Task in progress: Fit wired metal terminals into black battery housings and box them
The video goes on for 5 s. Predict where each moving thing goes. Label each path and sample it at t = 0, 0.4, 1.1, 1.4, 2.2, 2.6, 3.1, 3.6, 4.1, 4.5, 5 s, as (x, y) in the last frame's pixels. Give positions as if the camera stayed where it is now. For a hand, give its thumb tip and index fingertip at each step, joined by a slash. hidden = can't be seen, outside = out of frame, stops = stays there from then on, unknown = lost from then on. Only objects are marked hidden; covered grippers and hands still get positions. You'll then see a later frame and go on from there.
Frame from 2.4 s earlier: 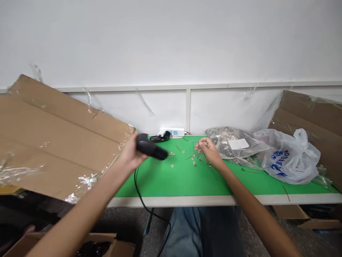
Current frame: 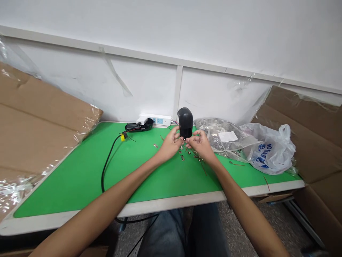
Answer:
black battery housing: (185, 122) (187, 123) (184, 124) (183, 124) (189, 127) (190, 127) (191, 126) (176, 130) (182, 159) (185, 162) (189, 164)
left hand: (187, 138)/(184, 128) (190, 142)/(187, 131) (190, 141)/(185, 132) (190, 142)/(185, 132) (192, 144)/(190, 135) (193, 144)/(191, 135) (194, 143)/(188, 132) (167, 117)/(163, 107) (193, 140)/(190, 142) stops
right hand: (186, 139)/(194, 135) (187, 137)/(194, 135) (191, 141)/(192, 131) (190, 143)/(187, 139) (191, 144)/(190, 133) (192, 146)/(192, 134) (190, 144)/(192, 133) (216, 126)/(215, 125) (192, 143)/(194, 150) (190, 142)/(195, 150) (189, 141)/(192, 150)

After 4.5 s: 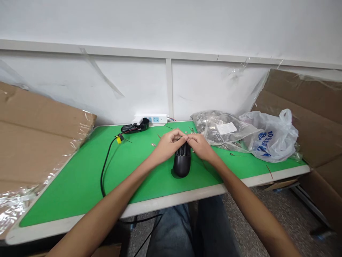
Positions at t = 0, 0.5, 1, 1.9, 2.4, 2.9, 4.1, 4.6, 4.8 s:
black battery housing: (182, 159) (186, 160) (179, 152) (179, 161) (180, 160) (181, 141) (163, 122) (158, 119) (160, 122)
metal terminal with red wire: hidden hidden hidden hidden hidden hidden (169, 131) (162, 128) (163, 129)
left hand: (189, 138)/(186, 140) (189, 137)/(186, 139) (180, 131)/(177, 135) (188, 137)/(181, 140) (186, 135)/(179, 138) (180, 139)/(180, 143) (168, 120)/(168, 122) (158, 121)/(158, 120) (158, 123)/(159, 123)
right hand: (186, 138)/(192, 145) (184, 138)/(189, 146) (187, 149)/(182, 130) (186, 141)/(191, 148) (184, 139)/(189, 147) (187, 144)/(177, 134) (188, 135)/(185, 135) (186, 137)/(180, 136) (183, 141)/(184, 140)

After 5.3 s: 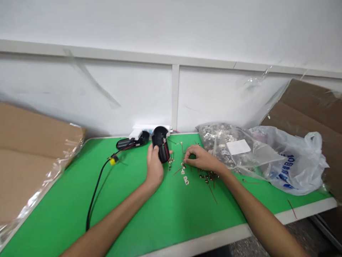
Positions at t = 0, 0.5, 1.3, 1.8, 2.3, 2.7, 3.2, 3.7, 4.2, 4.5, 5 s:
black battery housing: (161, 143) (164, 144) (171, 146) (178, 151) (178, 151) (177, 152) (178, 156) (177, 156) (179, 158) stops
metal terminal with red wire: (165, 151) (167, 152) (173, 153) (177, 162) (178, 162) (179, 163) hidden hidden hidden hidden hidden
metal terminal with black wire: (183, 163) (187, 149) (184, 152) (180, 153) (178, 155) (181, 153) (178, 159) stops
left hand: (158, 144)/(160, 142) (162, 145)/(161, 144) (169, 150)/(171, 142) (174, 156)/(176, 142) (176, 156)/(177, 143) (171, 151)/(178, 149) (172, 152)/(182, 152) (172, 152)/(180, 152) (174, 154)/(179, 156) (177, 157)/(179, 157) (177, 159)/(178, 160)
right hand: (183, 159)/(186, 160) (188, 148)/(188, 148) (188, 149)/(191, 147) (184, 154)/(187, 150) (181, 158)/(183, 154) (183, 155)/(184, 154) (181, 162)/(180, 162) (182, 165)/(180, 165) (182, 163)/(181, 163) (182, 164)/(180, 165) (179, 165)/(179, 164)

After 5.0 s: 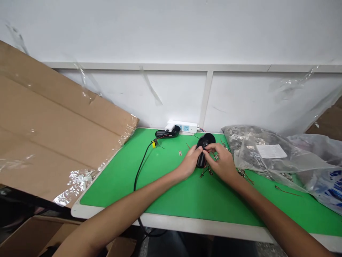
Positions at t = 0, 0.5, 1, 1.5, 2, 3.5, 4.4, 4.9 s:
black battery housing: (204, 148) (204, 148) (205, 148) (206, 148) (206, 144) (207, 151) (211, 150) (208, 147)
metal terminal with black wire: (204, 149) (204, 149) (204, 150) (204, 151) (204, 146) (207, 155) (210, 147) (208, 146)
left hand: (205, 146)/(204, 149) (200, 142)/(205, 149) (202, 144)/(204, 149) (202, 144)/(205, 150) (204, 143)/(206, 139) (206, 155)/(208, 143) (208, 149)/(211, 144) (207, 147)/(209, 142)
right hand: (206, 152)/(206, 151) (206, 153)/(203, 151) (206, 153)/(204, 152) (206, 153)/(204, 153) (208, 149)/(205, 149) (210, 158)/(210, 139) (213, 149)/(212, 141) (212, 151)/(210, 143)

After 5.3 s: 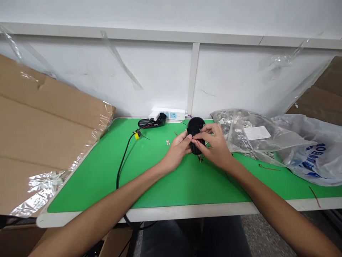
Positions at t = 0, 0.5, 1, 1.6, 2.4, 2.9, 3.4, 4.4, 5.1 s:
metal terminal with black wire: (192, 138) (193, 134) (194, 136) (194, 137) (195, 139) (194, 133) (198, 143) hidden (195, 134)
left hand: (196, 135)/(198, 133) (191, 134)/(192, 135) (194, 137)/(194, 133) (195, 139)/(196, 133) (198, 141)/(197, 133) (193, 136)/(193, 136) (198, 145)/(199, 133) (195, 150)/(196, 133) (195, 138)/(197, 132)
right hand: (196, 140)/(195, 138) (197, 137)/(195, 137) (198, 139)/(198, 129) (198, 142)/(196, 133) (199, 142)/(195, 136) (200, 139)/(197, 127) (198, 142)/(201, 124) (197, 149)/(200, 127) (199, 140)/(208, 119)

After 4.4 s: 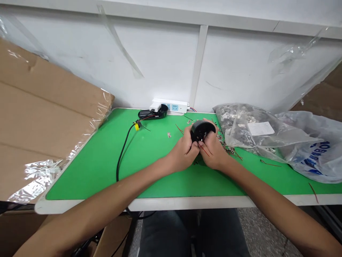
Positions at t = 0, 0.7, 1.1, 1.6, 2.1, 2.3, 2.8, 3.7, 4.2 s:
black battery housing: (202, 133) (198, 128) (201, 127) (195, 131) (196, 132) (196, 132) (192, 122) (190, 132) (192, 134)
metal terminal with black wire: hidden (198, 127) (201, 126) (199, 127) (199, 127) (198, 127) (198, 127) (194, 132) (192, 140)
left hand: (197, 143)/(198, 126) (197, 131)/(200, 125) (196, 125)/(200, 129) (200, 142)/(199, 121) (198, 140)/(199, 123) (198, 141)/(200, 123) (195, 129)/(186, 109) (193, 131)/(184, 116) (197, 132)/(195, 122)
right hand: (199, 141)/(204, 119) (201, 132)/(212, 111) (203, 127)/(203, 129) (200, 125)/(199, 130) (199, 126)/(197, 131) (199, 127)/(196, 130) (204, 122)/(201, 119) (197, 133)/(195, 132) (204, 134)/(202, 113)

